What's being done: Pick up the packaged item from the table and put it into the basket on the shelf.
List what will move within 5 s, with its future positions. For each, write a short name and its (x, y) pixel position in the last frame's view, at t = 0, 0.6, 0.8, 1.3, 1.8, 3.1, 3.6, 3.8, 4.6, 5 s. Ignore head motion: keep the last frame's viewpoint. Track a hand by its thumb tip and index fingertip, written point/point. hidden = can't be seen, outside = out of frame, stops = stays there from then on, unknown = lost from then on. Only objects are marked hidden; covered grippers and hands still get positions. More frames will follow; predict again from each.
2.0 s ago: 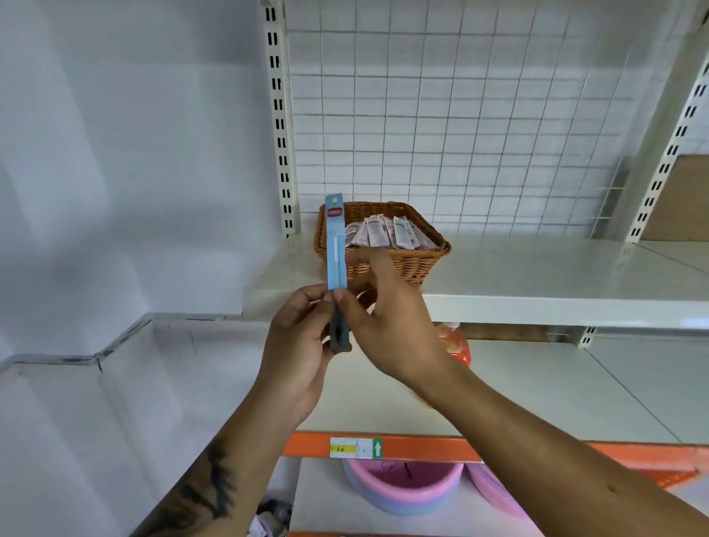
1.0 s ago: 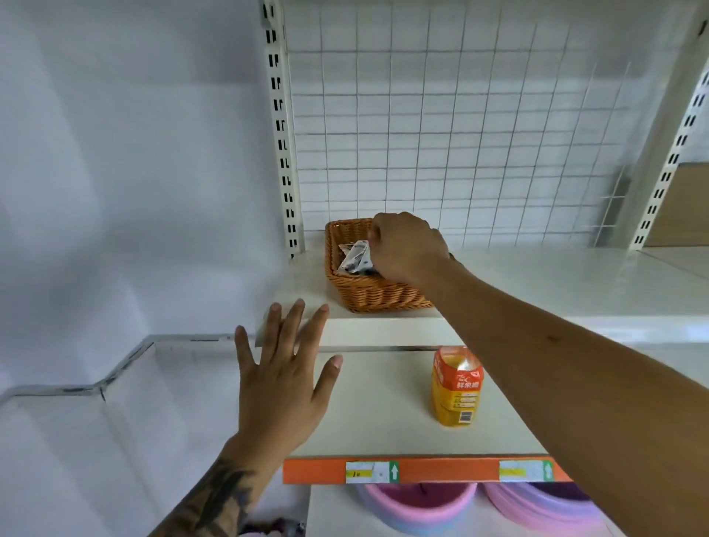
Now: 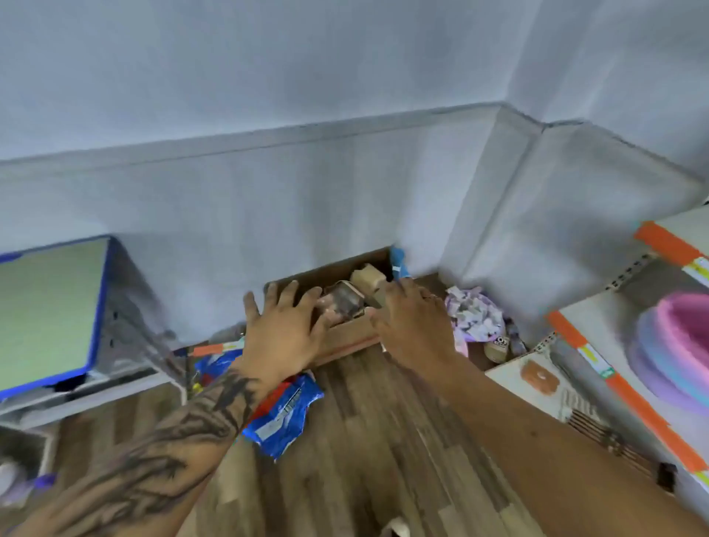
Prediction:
green-topped refill pack: hidden outside outside outside outside outside (83, 404) (148, 446) (534, 405) (664, 315)
blue cartoon refill pack: hidden hidden hidden hidden hidden outside (75, 396) (141, 433) (523, 390) (676, 295)
black and white refill pack: hidden hidden hidden hidden hidden outside (64, 377) (128, 416) (516, 377) (657, 291)
light blue refill pack with red logo: hidden hidden hidden hidden hidden hidden (4, 439) (61, 466) (496, 378) (615, 330)
left hand: (329, 314)/(318, 293) outside outside outside outside outside (51, 397)/(65, 391) (115, 435)/(129, 431) (515, 386)/(519, 391) (655, 307)/(668, 318)
right hand: (369, 306)/(378, 284) outside/(22, 385) outside outside outside outside (80, 414)/(74, 420) (142, 457)/(139, 463) (522, 411)/(530, 421) (661, 319)/(664, 328)

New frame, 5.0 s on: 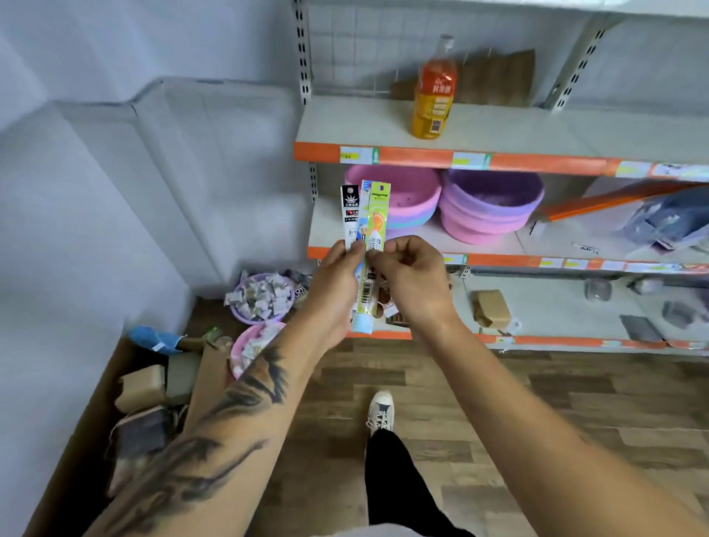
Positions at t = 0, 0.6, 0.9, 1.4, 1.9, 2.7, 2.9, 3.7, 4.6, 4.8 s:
green-topped refill pack: (372, 250) (381, 67) (372, 32) outside hidden hidden hidden hidden hidden hidden
blue cartoon refill pack: (362, 227) (373, 38) outside outside outside outside outside hidden hidden hidden
black and white refill pack: (350, 233) (364, 44) (354, 10) outside outside outside outside outside outside outside
light blue refill pack with red logo: (362, 289) (377, 132) (370, 95) (353, 33) (340, 30) (354, 18) outside hidden outside outside
left hand: (361, 246)/(373, 245) (382, 59)/(386, 76) (371, 25)/(378, 36) outside outside outside outside outside outside outside
right hand: (373, 254)/(381, 258) (383, 50)/(389, 54) (371, 11)/(382, 23) outside outside outside outside outside outside outside

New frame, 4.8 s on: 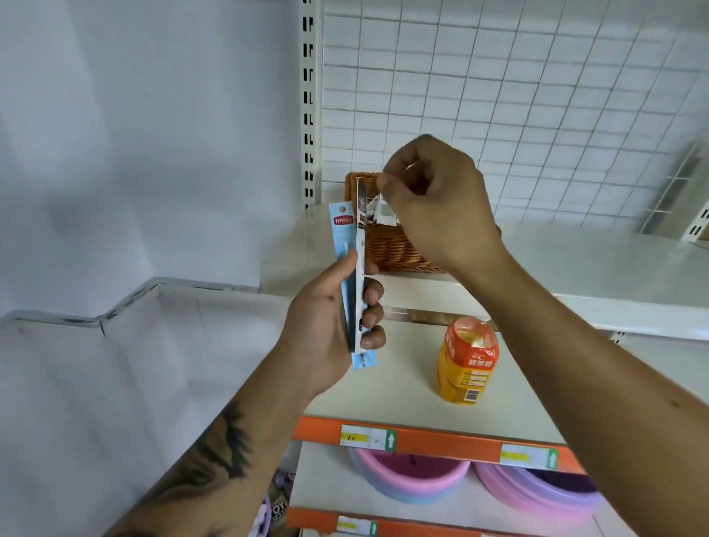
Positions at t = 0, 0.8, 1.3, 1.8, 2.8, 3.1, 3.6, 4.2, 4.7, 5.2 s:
black and white refill pack: (360, 266) (407, 166) hidden hidden hidden hidden hidden hidden hidden hidden
light blue refill pack with red logo: (348, 285) (354, 258) (346, 260) (378, 253) hidden hidden hidden hidden hidden hidden
left hand: (361, 254)/(372, 275) (369, 231)/(383, 256) (355, 230)/(376, 256) (384, 215)/(406, 239) (334, 289)/(321, 267) (348, 373)/(327, 317) outside unknown
right hand: (386, 174)/(390, 178) (417, 137)/(437, 113) (416, 159)/(414, 161) (376, 282)/(393, 269) (403, 182)/(413, 195) (417, 271)/(437, 234) outside unknown

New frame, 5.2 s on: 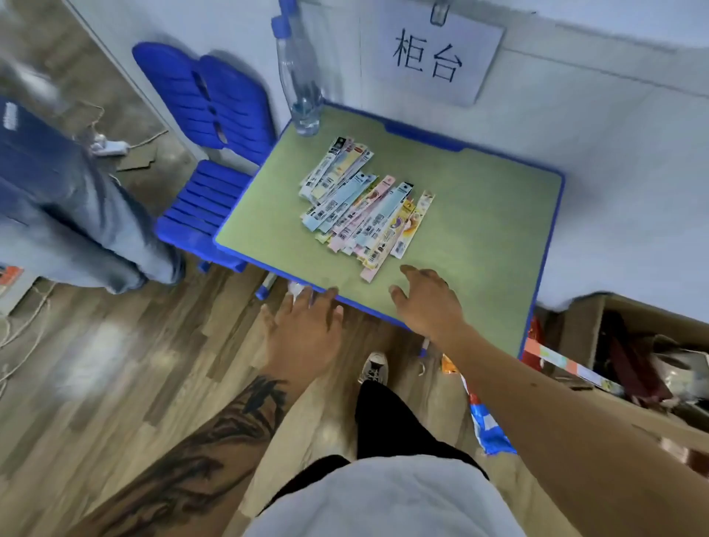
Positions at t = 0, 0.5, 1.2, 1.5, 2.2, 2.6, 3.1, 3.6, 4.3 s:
orange-patterned white refill pack: (412, 225) (412, 225) (413, 220) (399, 226) (621, 436) outside hidden hidden hidden
yellow refill pack with purple footprint: (389, 234) (389, 234) (389, 234) (388, 238) (585, 425) outside outside hidden hidden
pink refill pack with brown footprint: (363, 207) (363, 207) (363, 207) (375, 211) (550, 392) outside outside hidden hidden
left hand: (336, 307)/(332, 286) (355, 211)/(349, 206) (357, 199)/(355, 201) (363, 212)/(360, 206) (544, 416)/(568, 420) outside outside unknown
right hand: (394, 287)/(403, 267) (407, 225)/(425, 231) (400, 231)/(404, 237) (391, 238)/(388, 247) (583, 413)/(587, 435) outside unknown

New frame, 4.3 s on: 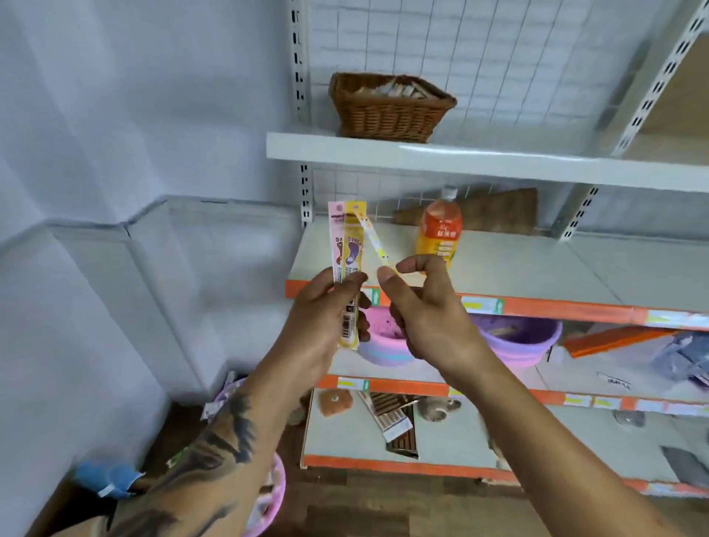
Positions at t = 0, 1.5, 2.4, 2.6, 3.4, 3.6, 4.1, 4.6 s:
orange-patterned white refill pack: (377, 246) (382, 82) hidden hidden hidden hidden hidden hidden
yellow refill pack with purple footprint: (352, 273) (331, 123) (387, 58) (396, 78) hidden hidden hidden hidden
pink refill pack with brown footprint: (338, 264) (322, 112) (333, 120) (323, 111) (361, 93) (372, 60) (386, 113) hidden
left hand: (363, 276)/(368, 279) (326, 132)/(345, 137) (332, 110)/(354, 117) (319, 104)/(345, 114) (353, 107)/(364, 116) (341, 123)/(333, 120) (327, 180)/(316, 140) (322, 244)/(310, 187)
right hand: (387, 266)/(402, 272) (379, 47)/(379, 56) (386, 32)/(392, 38) (396, 61)/(399, 57) (360, 88)/(363, 96) (367, 42)/(381, 30) (374, 96)/(371, 94) (386, 98)/(387, 91)

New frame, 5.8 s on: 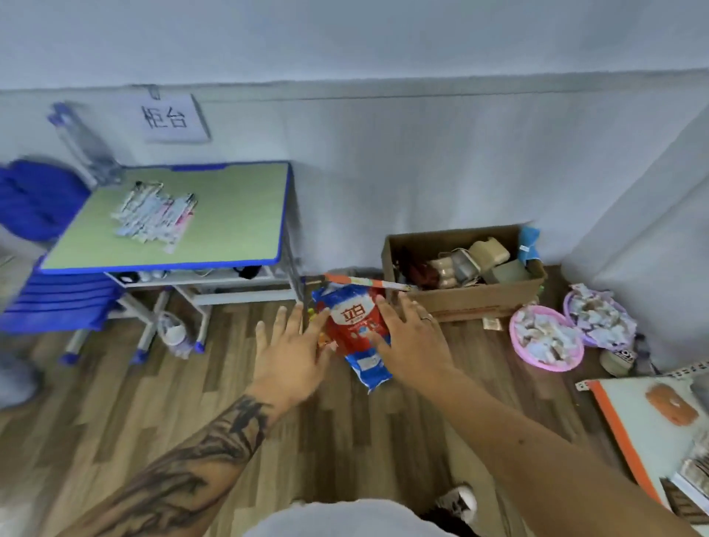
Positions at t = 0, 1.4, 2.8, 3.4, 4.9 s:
bunch of black, pink and cream refill packs: (136, 199) (136, 199) (132, 193) (183, 192) outside
bunch of pale blue and black refill packs: hidden (173, 197) (169, 198) (199, 207) outside
left hand: (333, 339)/(323, 303) (148, 221)/(143, 208) (129, 193)/(124, 203) (179, 195)/(183, 197) outside
right hand: (368, 330)/(381, 294) (175, 219)/(188, 207) (174, 210)/(177, 209) (202, 217)/(208, 220) outside

